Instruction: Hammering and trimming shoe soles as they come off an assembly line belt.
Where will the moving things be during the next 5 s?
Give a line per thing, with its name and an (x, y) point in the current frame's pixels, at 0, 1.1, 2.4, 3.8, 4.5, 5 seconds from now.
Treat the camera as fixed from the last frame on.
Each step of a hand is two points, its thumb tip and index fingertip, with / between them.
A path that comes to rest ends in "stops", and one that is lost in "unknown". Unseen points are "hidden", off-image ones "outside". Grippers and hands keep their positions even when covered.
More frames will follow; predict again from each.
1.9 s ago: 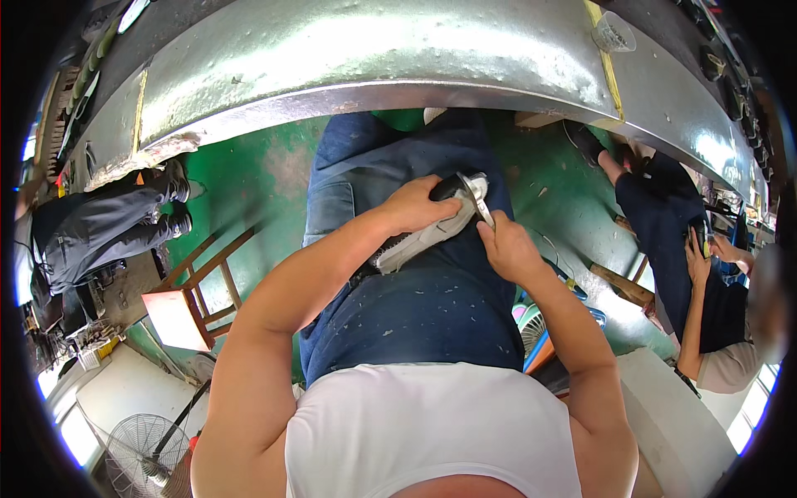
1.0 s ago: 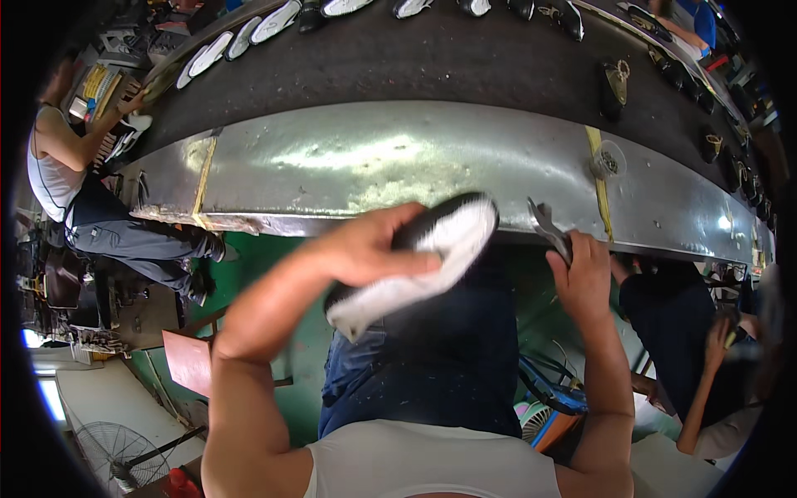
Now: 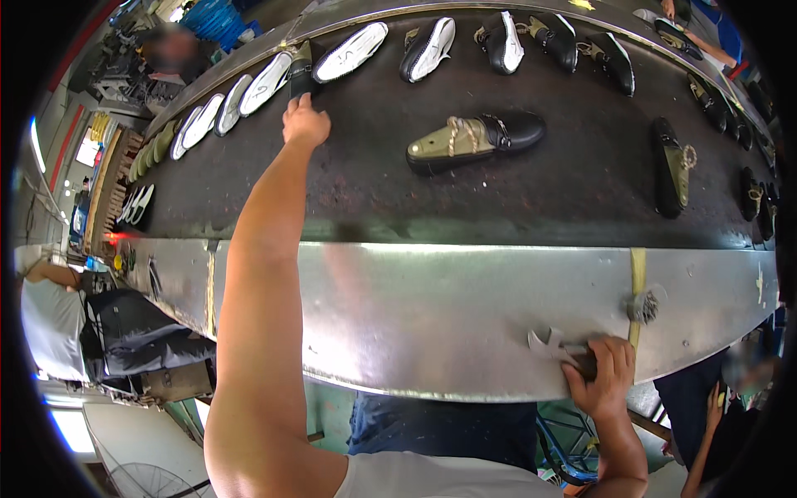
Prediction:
metal lasting pliers: (567, 354) (555, 346) (469, 423) (462, 429) (500, 440) (489, 434)
black loafer on a last: (350, 52) (339, 114) (420, 453) (424, 441) (382, 496) (433, 432)
black loafer on a last: (300, 71) (301, 108) (255, 327) stops
left hand: (322, 112)/(306, 94) (320, 138)/(293, 140) (426, 438)/(417, 397) (427, 414)/(434, 393) (407, 487)/(366, 488) (440, 413)/(432, 379)
right hand: (569, 366)/(594, 345) (559, 359)/(580, 337) (450, 448)/(464, 426) (464, 447)/(471, 435) (487, 461)/(487, 443) (480, 460)/(481, 438)

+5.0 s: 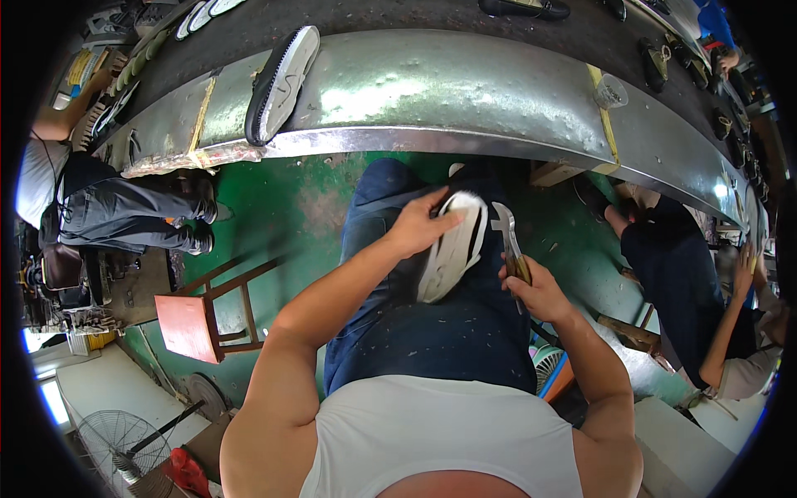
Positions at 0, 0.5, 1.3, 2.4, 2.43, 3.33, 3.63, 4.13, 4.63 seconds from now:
metal lasting pliers: (512, 247) (488, 266) (472, 272) (485, 227) (483, 226) (513, 255) (486, 265) (475, 249) (481, 259)
left hand: (460, 215)/(444, 190) (438, 261)/(446, 228) (424, 233)/(429, 230) (451, 273)/(443, 237) (448, 270)/(438, 236) (468, 244)/(454, 212) (439, 251)/(436, 253) (434, 229)/(443, 222) (449, 232)/(441, 214)
right hand: (507, 282)/(502, 259) (500, 292)/(499, 274) (486, 293)/(486, 275) (493, 243)/(502, 244) (492, 246)/(499, 247) (509, 283)/(509, 275) (501, 293)/(493, 264) (492, 272)/(503, 268) (481, 280)/(483, 285)

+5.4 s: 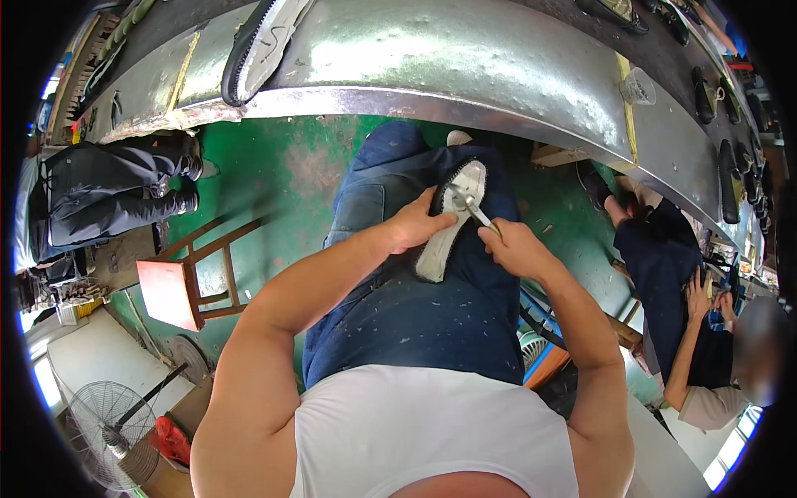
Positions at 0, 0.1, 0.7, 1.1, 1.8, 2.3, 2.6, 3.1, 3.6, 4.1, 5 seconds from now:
metal lasting pliers: (478, 214) (491, 222) (480, 275) (466, 254) (487, 246) (489, 241) (492, 237) (469, 228) (464, 215) (472, 219) (505, 214)
black loafer on a last: (448, 222) (448, 223) (456, 226) (453, 222) outside outside outside outside outside outside hidden
black loafer on a last: (264, 45) (264, 45) (264, 45) (264, 45) (255, 56) (251, 60) (299, 133) (428, 217) (427, 221) (430, 219) (439, 217)
left hand: (457, 219)/(437, 190) (457, 217)/(443, 190) (443, 254)/(431, 207) (438, 259)/(428, 205) outside outside/(282, 2) (283, 66)/(302, 36) (425, 180)/(427, 149) (429, 182)/(430, 154) (434, 176)/(437, 152) (450, 182)/(454, 153)
right hand: (484, 237)/(494, 241) (493, 247)/(498, 254) (496, 294)/(500, 292) (477, 271)/(484, 270) (491, 253)/(484, 266) (490, 252)/(483, 264) (491, 254)/(484, 261) (468, 264)/(464, 256) (460, 243)/(460, 243) (475, 248)/(480, 243) (491, 229)/(478, 225)

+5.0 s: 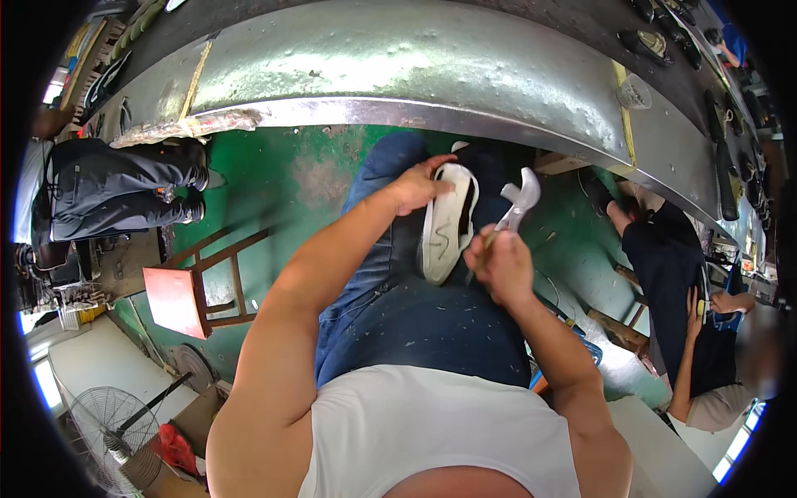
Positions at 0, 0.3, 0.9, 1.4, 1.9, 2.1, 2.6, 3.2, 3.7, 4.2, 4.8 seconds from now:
metal lasting pliers: (511, 217) (495, 234) (480, 240) (471, 246) (501, 226) (500, 198) (493, 227) (507, 239) (495, 231) (474, 233) (497, 232)
black loafer on a last: (446, 223) (449, 225) (464, 227) (455, 220) (457, 223) (461, 223) (459, 224) (454, 223) (465, 227) (453, 224) (460, 226)
left hand: (456, 189)/(459, 160) (439, 205)/(429, 213) (444, 255)/(444, 207) (427, 203)/(433, 202) (454, 228)/(459, 194) (460, 238)/(462, 199) (441, 258)/(431, 206) (455, 235)/(441, 196) (454, 229)/(447, 229) (445, 193)/(444, 190) (470, 201)/(451, 191)
right hand: (498, 232)/(485, 228) (494, 261)/(498, 251) (506, 259)/(503, 233) (485, 267)/(487, 242) (510, 251)/(517, 248) (500, 224)/(506, 219) (493, 253)/(495, 251) (503, 269)/(503, 262) (504, 256)/(504, 262) (473, 250)/(481, 251) (506, 252)/(496, 257)

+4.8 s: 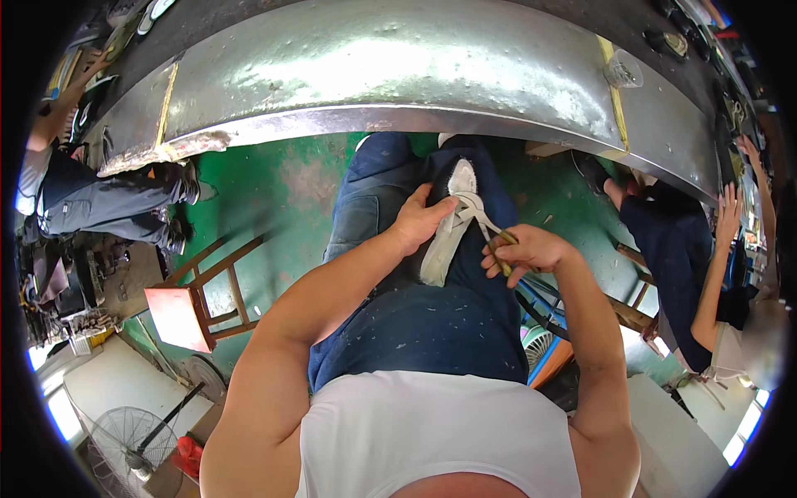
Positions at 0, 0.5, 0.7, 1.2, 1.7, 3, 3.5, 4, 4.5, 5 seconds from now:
metal lasting pliers: (486, 227) (478, 187) (472, 196) (485, 242) (462, 245) (471, 248) (499, 244) (490, 238) (485, 242) (486, 232)
left hand: (455, 196)/(437, 185) (459, 199)/(428, 184) (459, 204)/(427, 187) (455, 205)/(430, 190) (452, 205)/(436, 190) (448, 265)/(421, 202) (455, 218)/(443, 191) (454, 206)/(442, 194) stops
right hand: (495, 247)/(487, 252) (480, 197)/(492, 210) (479, 203)/(489, 210) (499, 264)/(503, 260) (475, 259)/(480, 247) (475, 266)/(489, 264) (501, 272)/(495, 267) (498, 263)/(486, 264) (487, 266)/(481, 267) (490, 260)/(486, 263)

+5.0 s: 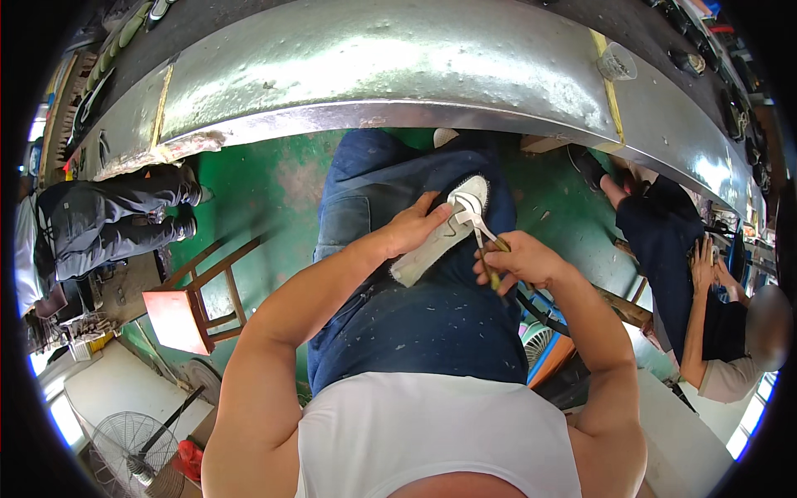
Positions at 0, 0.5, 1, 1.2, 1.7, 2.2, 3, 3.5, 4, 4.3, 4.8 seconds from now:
metal lasting pliers: (482, 230) (493, 221) (496, 239) (517, 236) (491, 208) (505, 195) (540, 74) (562, 83) stops
black loafer on a last: (440, 230) (446, 232) (449, 232) (448, 232) (445, 231) (443, 228) outside outside outside outside hidden
left hand: (450, 207)/(436, 196) (452, 206)/(440, 195) (469, 209)/(446, 192) (472, 207)/(444, 192) (470, 220)/(447, 195) (462, 224)/(439, 192) outside (297, 197)/(290, 192) (274, 191)/(271, 182) (214, 193)/(216, 183) (302, 276)/(293, 251)
right hand: (486, 257)/(483, 260) (498, 245)/(510, 250) (500, 254)/(510, 255) (513, 248)/(517, 265) (495, 224)/(505, 230) (510, 218)/(517, 221) (553, 89)/(568, 72) (517, 194)/(522, 184) (557, 188)/(557, 178) (615, 218)/(611, 205) (543, 298)/(548, 288)

